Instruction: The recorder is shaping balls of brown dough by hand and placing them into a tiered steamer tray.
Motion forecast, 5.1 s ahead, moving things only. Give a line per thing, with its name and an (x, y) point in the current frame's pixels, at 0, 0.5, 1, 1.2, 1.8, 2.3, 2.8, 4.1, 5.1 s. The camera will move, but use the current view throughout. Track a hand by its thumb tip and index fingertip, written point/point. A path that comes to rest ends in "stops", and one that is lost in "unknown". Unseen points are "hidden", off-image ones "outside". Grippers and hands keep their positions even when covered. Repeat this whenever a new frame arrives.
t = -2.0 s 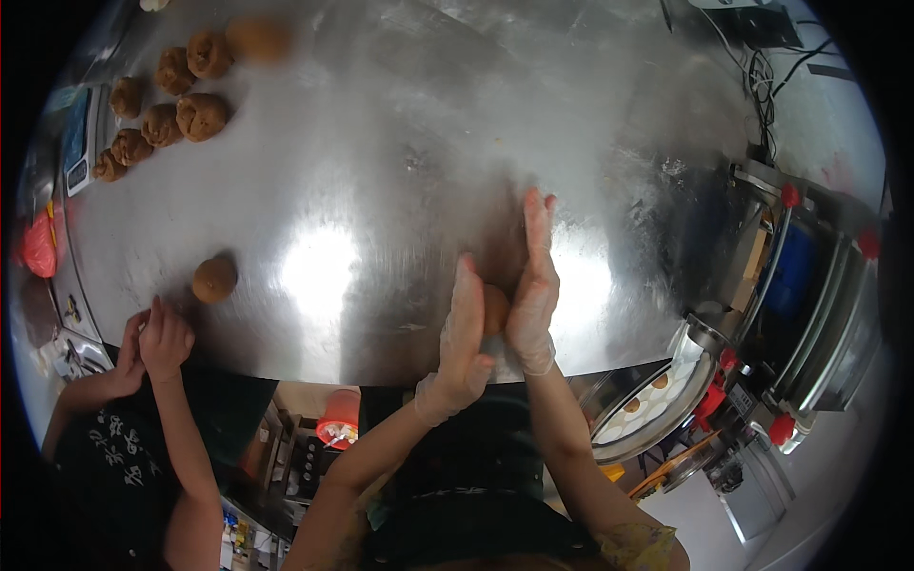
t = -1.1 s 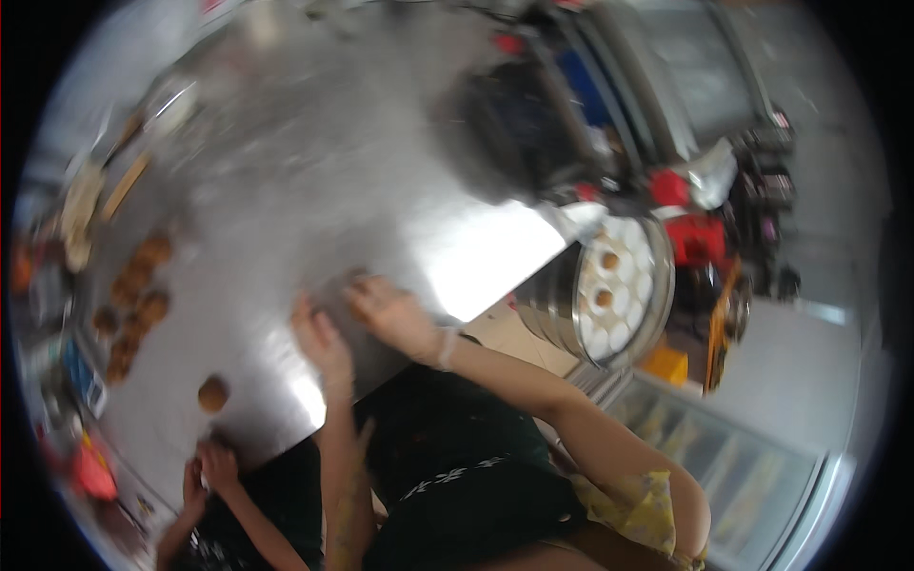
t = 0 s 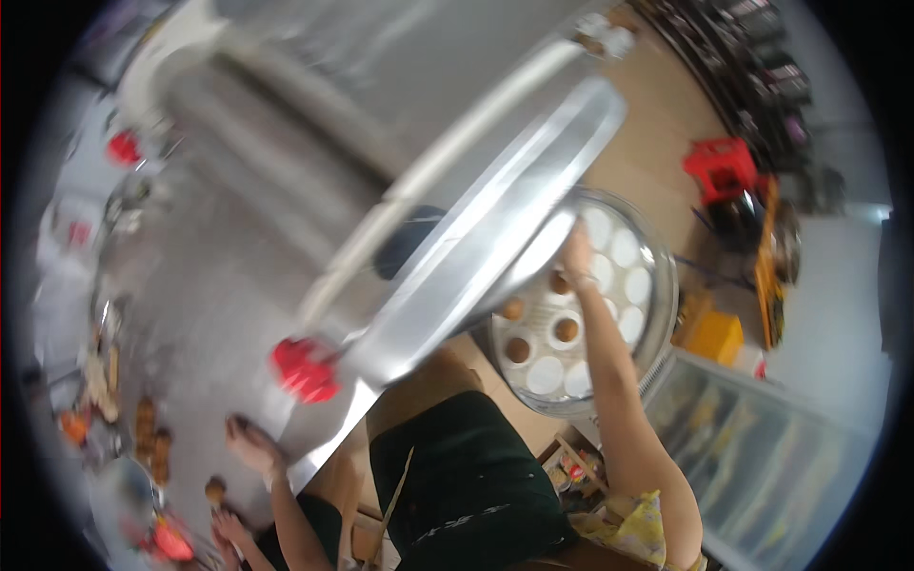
brown dough ball: (146, 410) (146, 410) (146, 410) (146, 410) (210, 406) (227, 417) (226, 421) (234, 415) (229, 412)
left hand: (248, 427)/(237, 417) (263, 404)/(243, 400) (262, 366)/(249, 358) (205, 382)/(182, 381) (243, 382)/(218, 375) (278, 415)/(245, 415) (272, 425)/(248, 413) (275, 399)/(269, 397) (274, 403)/(252, 385)
right hand: (551, 240)/(576, 213) (393, 389)/(396, 384) (300, 354)/(300, 354) (306, 350)/(308, 352) (296, 356)/(299, 357) (239, 378)/(233, 365) (238, 358)/(238, 352) (241, 374)/(243, 365) (245, 364)/(241, 356)

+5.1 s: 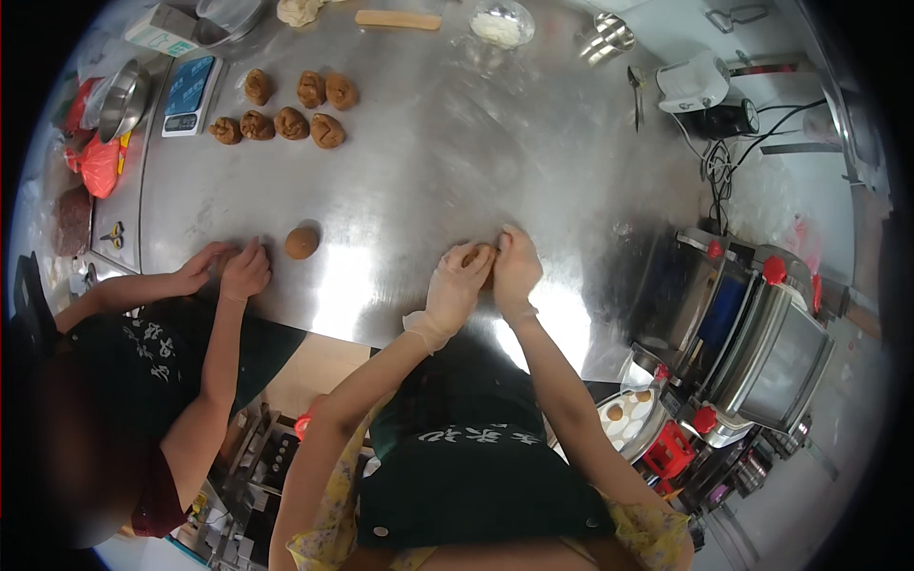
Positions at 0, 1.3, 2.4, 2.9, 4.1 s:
left hand: (477, 282)/(492, 256) (487, 276)/(484, 262) (480, 283)/(486, 271) (488, 294)/(496, 278) (482, 297)/(490, 265)
right hand: (505, 238)/(510, 229) (491, 220)/(497, 242) (500, 234)/(505, 235) (508, 240)/(512, 234) (517, 256)/(516, 252)

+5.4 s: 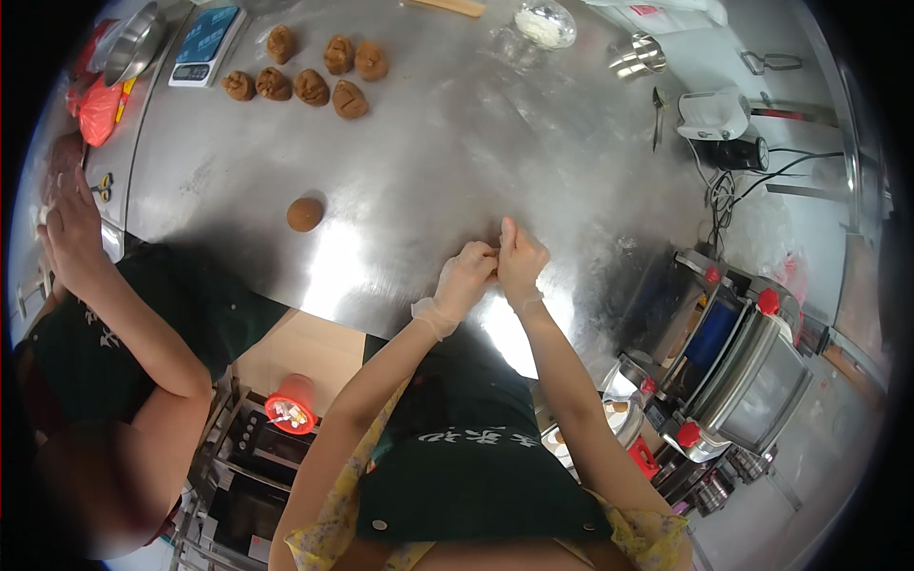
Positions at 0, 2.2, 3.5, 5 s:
brown dough ball: (494, 263) (529, 261) (529, 261) (518, 276)
left hand: (497, 278)/(499, 264) (330, 389)/(325, 387) (384, 341)/(383, 337) (501, 282)/(510, 268)
right hand: (505, 220)/(505, 237) (574, 310)/(564, 311) (531, 329)/(520, 331) (542, 258)/(536, 260)

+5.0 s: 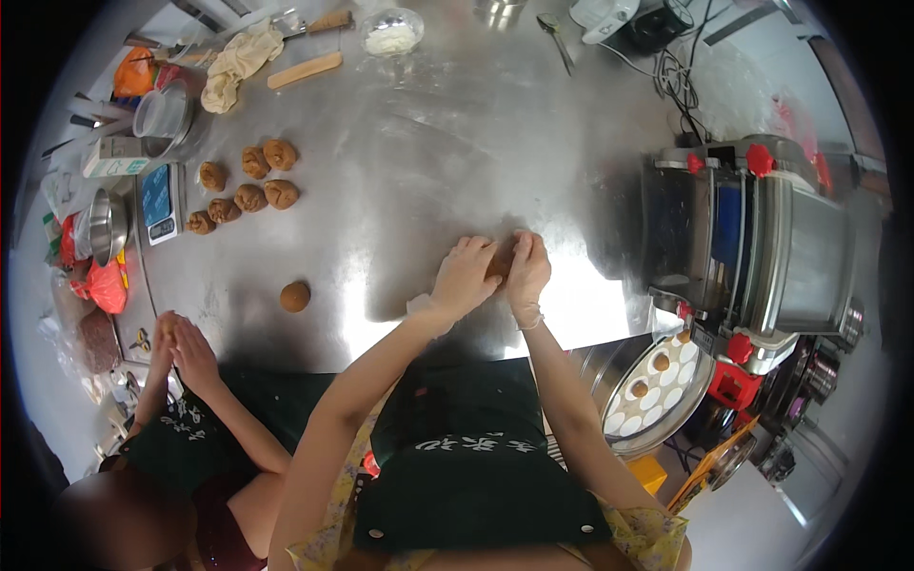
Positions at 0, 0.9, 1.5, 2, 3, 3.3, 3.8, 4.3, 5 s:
brown dough ball: (500, 263) (477, 285) (476, 273) (467, 270) (494, 263) (498, 264) (503, 284) (501, 293) (498, 276)
left hand: (489, 275)/(492, 258) (470, 288)/(487, 277) (477, 298)/(479, 276) (477, 282)/(467, 262) (493, 279)/(489, 257) (495, 279)/(495, 257) (497, 299)/(506, 274) (497, 311)/(500, 279) (493, 288)/(504, 260)
right hand: (518, 235)/(516, 238) (501, 260)/(500, 258) (509, 266)/(507, 263) (451, 213)/(470, 228) (502, 225)/(505, 244) (516, 229)/(517, 240) (517, 249)/(518, 260) (523, 264)/(523, 275) (513, 240)/(516, 251)

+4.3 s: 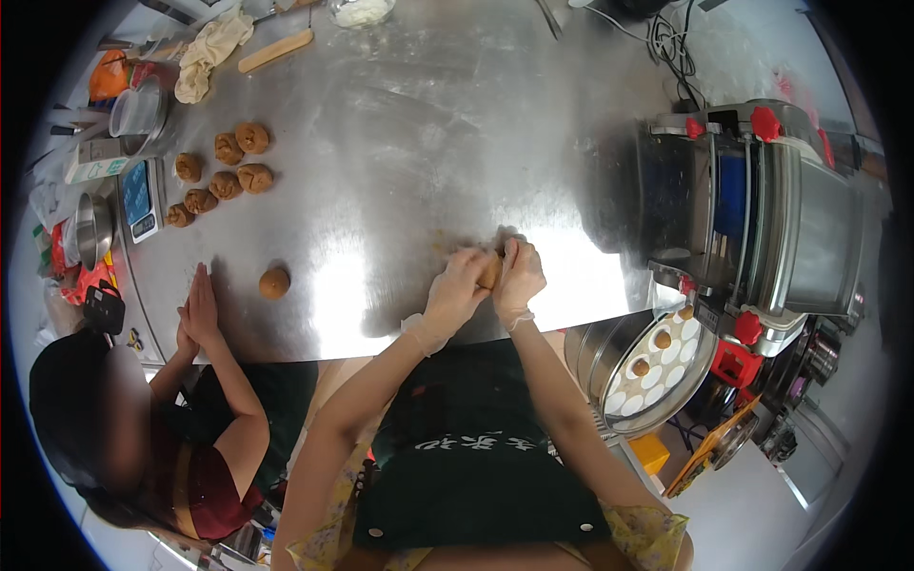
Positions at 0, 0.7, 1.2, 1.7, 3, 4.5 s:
brown dough ball: (488, 270) (484, 253) (484, 261) hidden (529, 299) (550, 290)
left hand: (486, 289)/(487, 255) (481, 266)/(490, 235) (483, 278)/(484, 245) (503, 290)/(508, 249) (556, 317)/(546, 254) (553, 273)/(545, 226)
right hand: (511, 238)/(512, 250) (500, 214)/(504, 225) (506, 227)/(509, 243) (536, 264)/(531, 261) (563, 251)/(493, 249) (593, 254)/(525, 228)

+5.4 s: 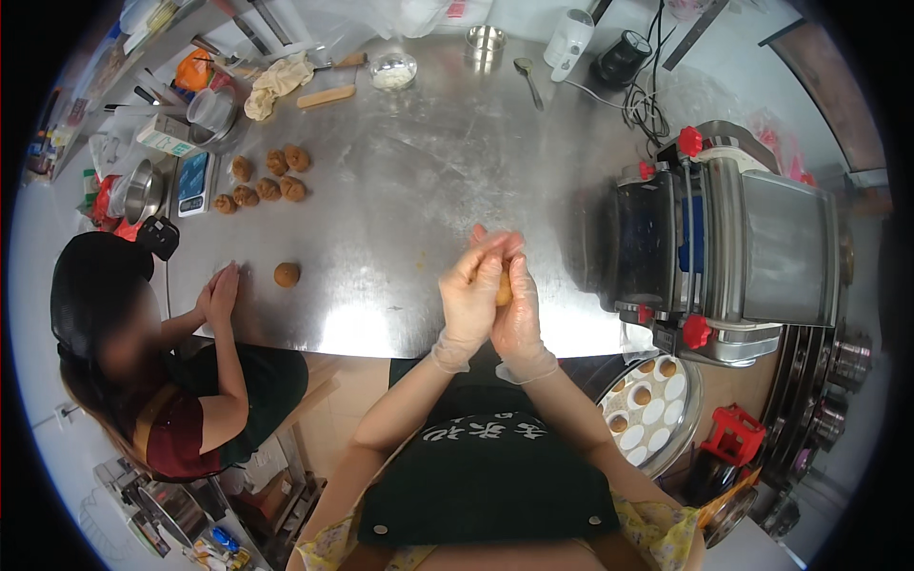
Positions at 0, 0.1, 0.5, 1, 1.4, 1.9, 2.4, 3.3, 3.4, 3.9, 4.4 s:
brown dough ball: (501, 288) (507, 291) (511, 290) (504, 287) (479, 298) (455, 307) (450, 284) (447, 278) (443, 277) (444, 279) (441, 286)
left hand: (508, 267)/(497, 231) (511, 274)/(504, 233) (507, 269)/(502, 232) (507, 286)/(502, 240) (480, 295)/(473, 255) (446, 310)/(423, 276) (412, 300)/(429, 261) (435, 294)/(438, 253) (438, 280)/(442, 243) (442, 297)/(436, 253) (441, 290)/(438, 248)
right hand: (523, 252)/(485, 235) (527, 246)/(487, 234) (542, 249)/(496, 232) (522, 254)/(484, 242) (496, 283)/(465, 268) (461, 294)/(470, 275) (479, 287)/(489, 267) (455, 282)/(463, 246) (451, 287)/(460, 251) (451, 279)/(462, 235) (453, 297)/(461, 259)

